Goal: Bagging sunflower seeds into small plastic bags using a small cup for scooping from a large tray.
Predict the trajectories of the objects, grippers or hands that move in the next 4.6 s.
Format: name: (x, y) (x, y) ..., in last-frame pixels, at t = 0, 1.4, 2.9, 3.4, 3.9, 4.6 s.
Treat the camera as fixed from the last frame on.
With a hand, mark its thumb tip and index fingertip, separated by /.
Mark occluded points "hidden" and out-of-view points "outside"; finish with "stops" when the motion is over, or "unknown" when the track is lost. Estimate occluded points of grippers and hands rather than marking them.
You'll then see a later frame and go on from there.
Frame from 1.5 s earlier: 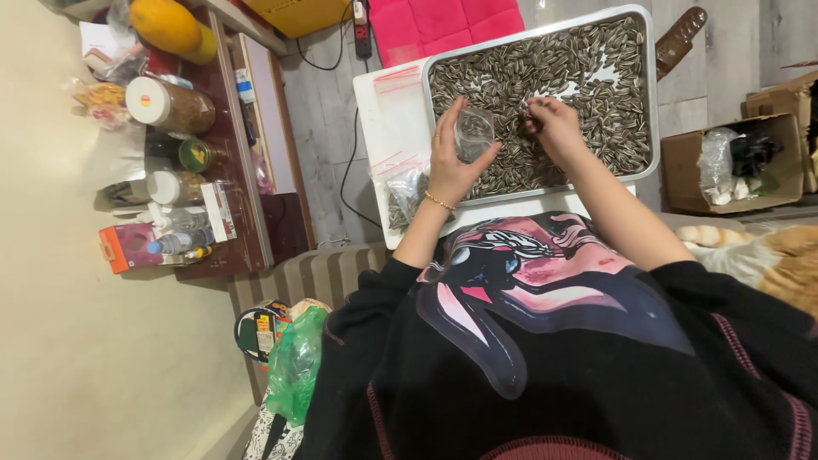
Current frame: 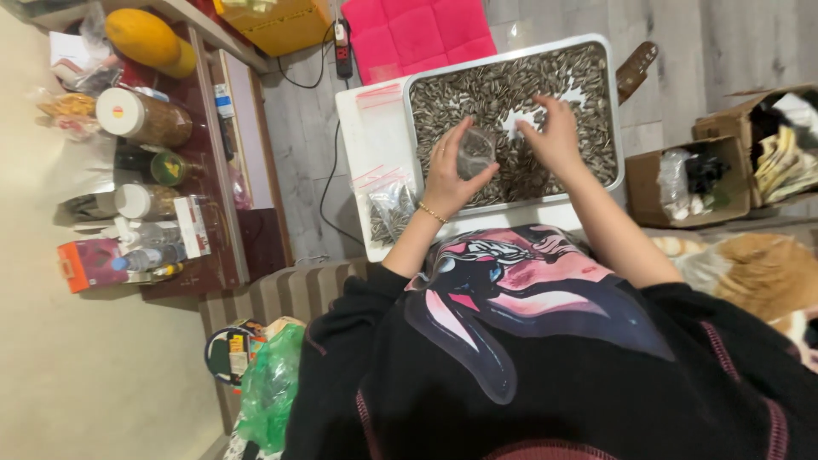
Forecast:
small clear zip bag: (476, 152) (481, 156) (475, 160) (475, 160) (488, 167) (431, 146)
left hand: (497, 168)/(467, 120) (502, 169)/(474, 122) (496, 175)/(467, 128) (496, 176)/(467, 130) (507, 181)/(483, 135) (455, 150)/(413, 118)
right hand: (513, 122)/(533, 98) (544, 97)/(545, 129) (505, 148)/(504, 141) (540, 108)/(544, 136) (509, 104)/(497, 141) (481, 156)/(484, 135)

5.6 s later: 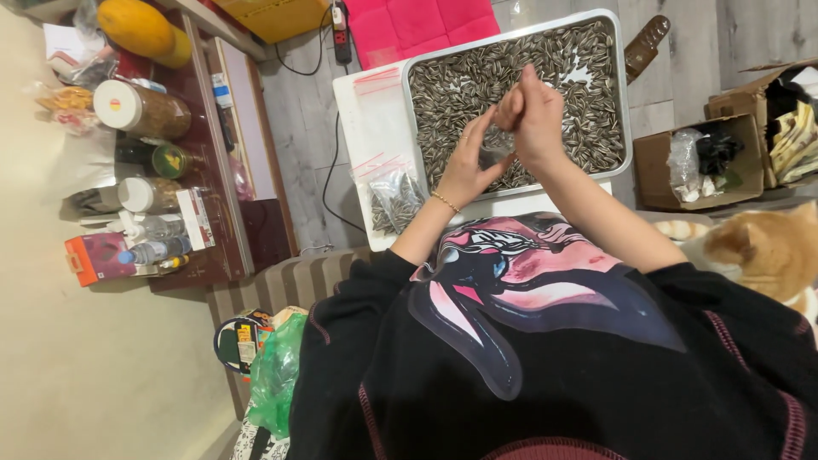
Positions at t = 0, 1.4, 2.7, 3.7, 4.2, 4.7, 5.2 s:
small clear zip bag: (496, 146) (478, 131) (481, 162) (412, 187) (397, 186) (434, 187) (434, 187)
small clear zip bag: hidden hidden hidden hidden (386, 113) (386, 113) (402, 105)
left hand: (513, 159)/(494, 109) (470, 130)/(479, 121) (478, 161)/(479, 160) (437, 200)/(440, 193) (416, 210)/(359, 177) (395, 127)/(368, 126) (396, 120)/(398, 114)
right hand: (528, 70)/(517, 116) (484, 133)/(486, 118) (491, 154)/(494, 155) (455, 179)/(450, 177) (506, 137)/(501, 125) (548, 130)/(551, 115) (534, 130)/(534, 115)

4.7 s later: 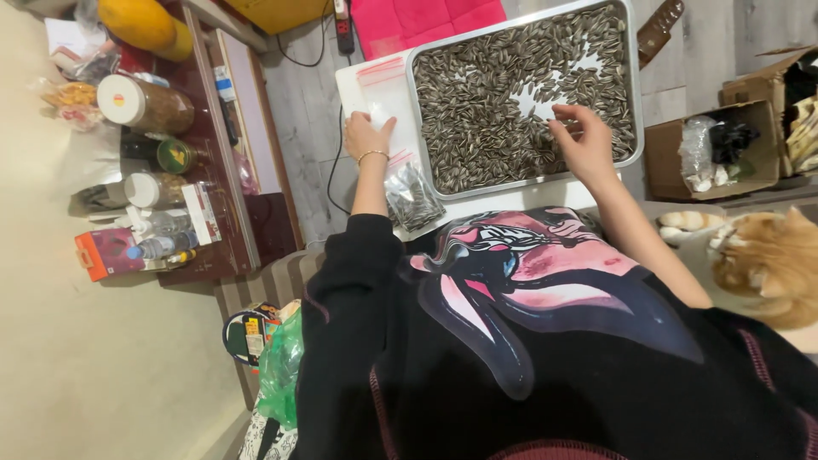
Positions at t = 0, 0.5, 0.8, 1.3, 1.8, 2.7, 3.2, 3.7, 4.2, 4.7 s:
small clear zip bag: (387, 105) (401, 98) (470, 157) (479, 141) (477, 152) (482, 129) (445, 153) (448, 156) (438, 158) (456, 146)
left hand: (396, 120)/(368, 120) (396, 114)/(398, 108) (463, 160)/(468, 153) (453, 136)/(448, 134) (462, 144)/(457, 144) (438, 131)/(426, 106) (497, 176)/(510, 130) (474, 164)/(446, 122) (458, 166)/(430, 128) (481, 159)/(452, 114)
right hand: (552, 121)/(555, 106) (538, 122)/(537, 107) (499, 144)/(488, 121) (509, 128)/(526, 92) (510, 141)/(517, 133) (522, 140)/(524, 145) (503, 160)/(501, 161) (485, 120)/(511, 78) (493, 107)/(486, 99) (527, 99)/(528, 100)

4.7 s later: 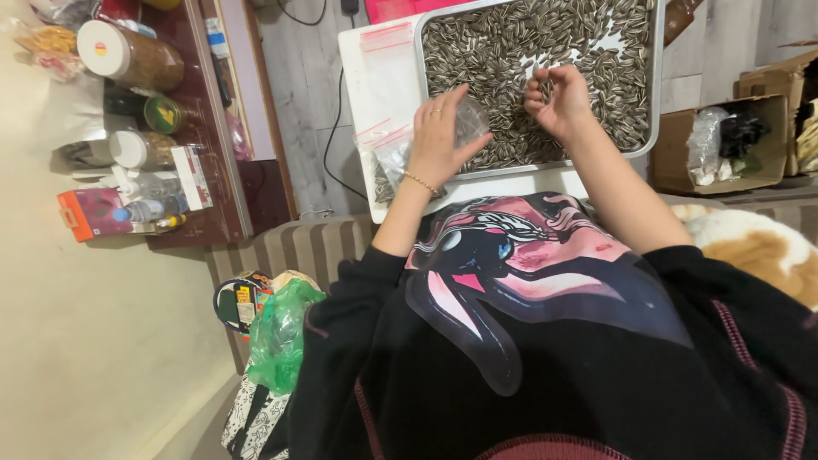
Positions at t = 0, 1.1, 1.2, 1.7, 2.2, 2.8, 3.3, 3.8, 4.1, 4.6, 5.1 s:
small clear zip bag: (468, 123) (490, 116) (476, 110) (462, 110) (489, 117) (508, 122) (474, 110) (476, 111) (494, 116) (508, 124) (498, 111)
left hand: (494, 139)/(467, 88) (517, 132)/(491, 74) (504, 125)/(472, 69) (488, 122)/(455, 71) (514, 135)/(490, 78) (523, 141)/(507, 84) (499, 121)/(466, 71) (500, 123)/(468, 73) (517, 133)/(492, 78) (528, 143)/(506, 90) (521, 130)/(495, 73)
right hand: (548, 76)/(549, 77) (547, 50)/(535, 43) (511, 80)/(532, 50) (526, 85)/(515, 76) (568, 39)/(569, 80) (543, 76)/(511, 101) (491, 120)/(525, 77) (531, 78)/(525, 76) (574, 44)/(562, 78) (540, 58)/(510, 96) (554, 47)/(534, 46)

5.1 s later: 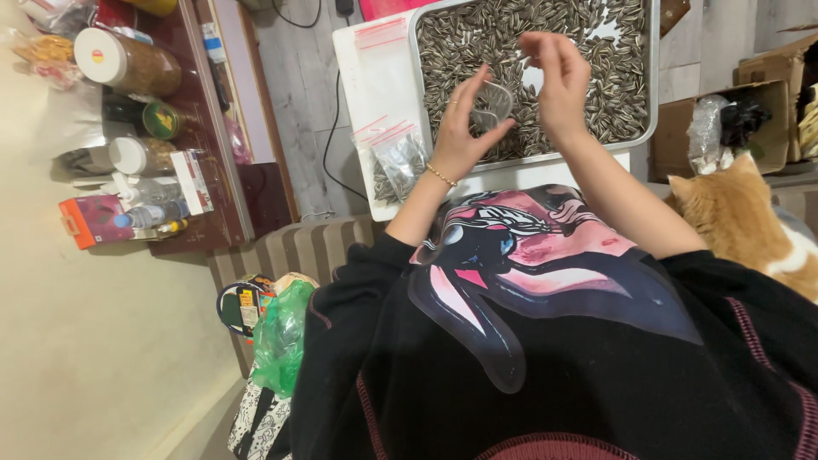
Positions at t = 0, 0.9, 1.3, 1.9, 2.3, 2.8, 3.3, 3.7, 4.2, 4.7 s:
small clear zip bag: (489, 106) (470, 105) (504, 118) (497, 100) (473, 106) (442, 83) (478, 100) (503, 107) (499, 123) (491, 97)
left hand: (513, 124)/(485, 68) (495, 117)/(460, 68) (520, 133)/(499, 79) (514, 118)/(492, 57) (453, 78)/(472, 25) (465, 90)/(422, 36) (502, 116)/(467, 54) (523, 127)/(493, 59) (502, 117)/(498, 41) (493, 90)/(501, 73)
right hand: (542, 39)/(522, 40) (539, 63)/(542, 80) (543, 32)/(522, 79) (566, 31)/(534, 31) (511, 67)/(478, 96) (501, 102)/(497, 91) (542, 41)/(551, 72) (534, 43)/(500, 76) (502, 79)/(470, 109) (502, 93)/(500, 96)

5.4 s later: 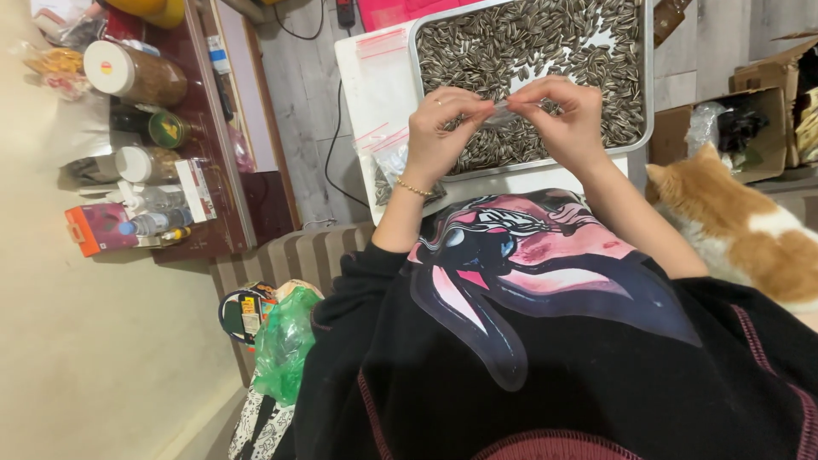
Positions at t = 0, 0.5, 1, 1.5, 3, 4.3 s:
small clear zip bag: (500, 118) (502, 135) (436, 153) (404, 168) (421, 181) (421, 181)
small clear zip bag: hidden hidden (384, 72) (384, 72) (465, 122) (472, 112)
left hand: (487, 113)/(491, 109) (488, 130)/(494, 123) (415, 141)/(420, 136) (385, 154)/(387, 148) (436, 124)/(422, 96) (441, 121)/(423, 96)
right hand: (510, 101)/(512, 102) (505, 124)/(507, 122) (552, 93)/(558, 85) (544, 93)/(542, 87) (493, 120)/(495, 99) (518, 107)/(526, 72)

